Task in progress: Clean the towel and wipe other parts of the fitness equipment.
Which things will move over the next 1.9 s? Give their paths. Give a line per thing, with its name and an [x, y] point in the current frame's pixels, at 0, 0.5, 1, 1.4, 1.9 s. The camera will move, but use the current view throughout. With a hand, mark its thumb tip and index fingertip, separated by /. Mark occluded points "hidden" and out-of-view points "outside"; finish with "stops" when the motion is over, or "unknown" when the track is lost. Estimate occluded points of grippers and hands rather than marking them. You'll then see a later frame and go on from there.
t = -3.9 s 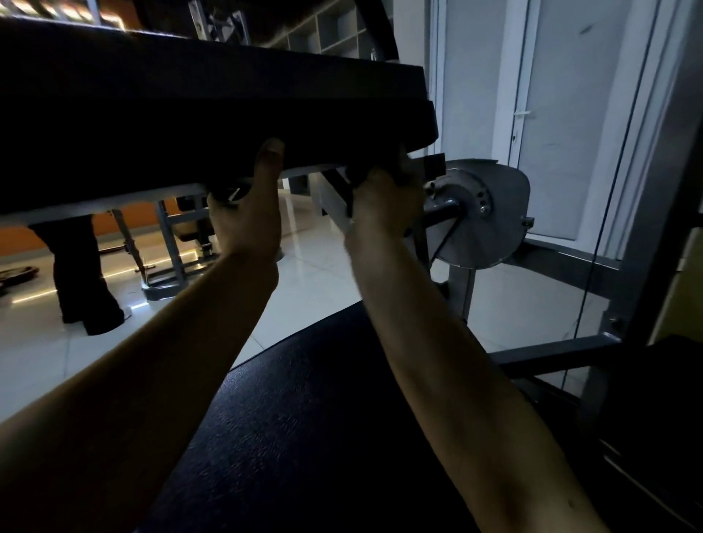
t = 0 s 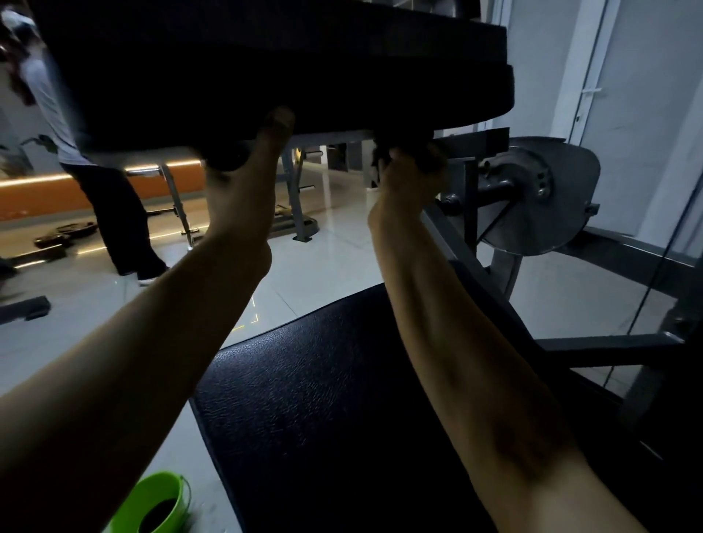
dark cleaning towel: hidden hidden [335, 163] [273, 179] [335, 164]

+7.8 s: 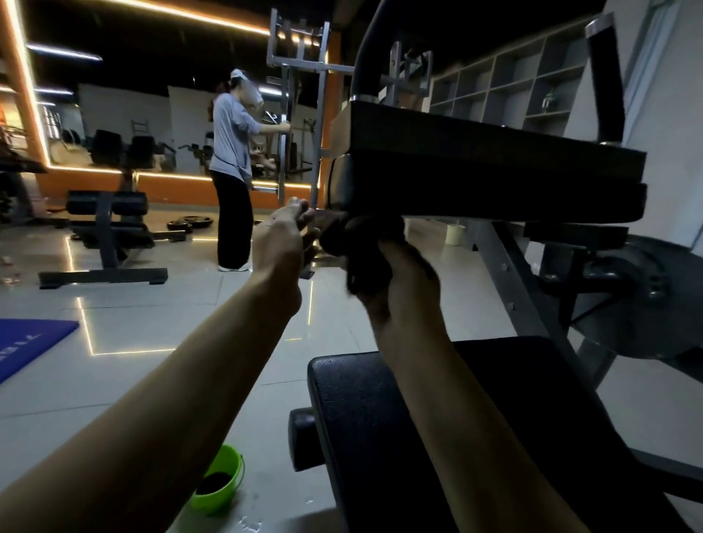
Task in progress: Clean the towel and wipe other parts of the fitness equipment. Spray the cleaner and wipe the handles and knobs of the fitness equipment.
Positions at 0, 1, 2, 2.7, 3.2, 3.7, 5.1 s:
dark cleaning towel: [365, 247] [347, 170] outside [151, 460] [218, 136] outside outside
clear spray bottle with white and red trigger: hidden hidden outside [208, 495] [184, 172] outside outside
left hand: [295, 201]/[314, 204] [292, 247]/[327, 256] [187, 507]/[188, 520] [191, 422]/[175, 449] [244, 129]/[240, 148] outside outside
right hand: [371, 238]/[364, 228] [311, 227]/[312, 214] outside [217, 489]/[230, 489] [216, 173]/[232, 181] outside outside

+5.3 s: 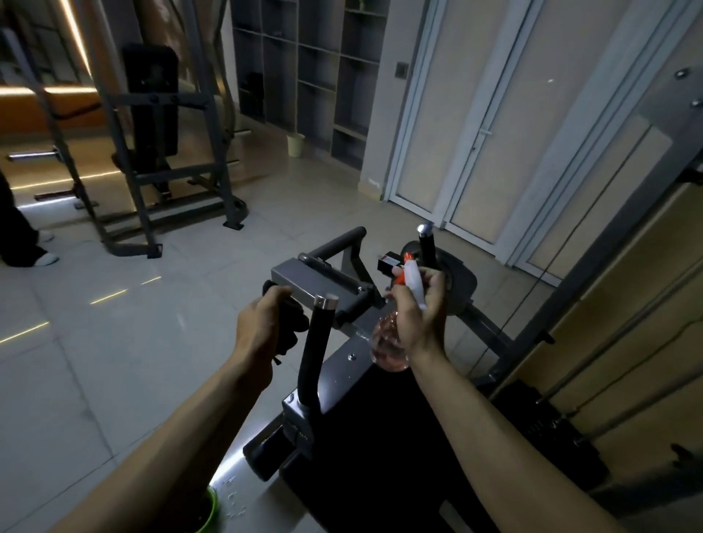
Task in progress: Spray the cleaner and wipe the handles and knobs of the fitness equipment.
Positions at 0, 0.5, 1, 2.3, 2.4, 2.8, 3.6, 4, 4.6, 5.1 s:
dark cleaning towel: [288, 321] [279, 327] [304, 281] [341, 352] [342, 304] [320, 402] [334, 363] [291, 304] [296, 386] [314, 299]
clear spray bottle with white and red trigger: [395, 327] [376, 301] stops
left hand: [289, 294]/[300, 311] [280, 310]/[294, 319] [304, 277]/[311, 259] [297, 328]/[311, 315] [302, 328]/[314, 316] [309, 329]/[313, 317] [274, 336]/[283, 317] [294, 324]/[292, 273] [300, 423]/[303, 378] [303, 317]/[319, 278]
right hand: [398, 288]/[407, 280] [366, 269]/[379, 257] [315, 295]/[322, 259] [334, 354]/[341, 328] [340, 314]/[350, 285] [322, 410]/[317, 394] [324, 370]/[339, 351] [336, 339]/[322, 323] [323, 364]/[304, 361] [317, 387]/[313, 381]

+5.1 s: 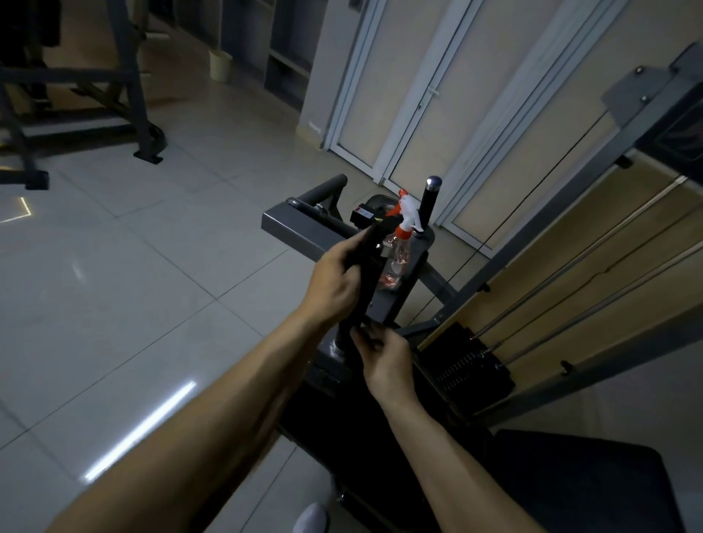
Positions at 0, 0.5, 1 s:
dark cleaning towel: [369, 247] [324, 351] [397, 314]
left hand: [357, 265]/[375, 226] [314, 365]/[338, 334] [401, 349]/[410, 298]
right hand: [358, 333]/[353, 328] [353, 326]/[349, 323] [399, 315]/[394, 292]

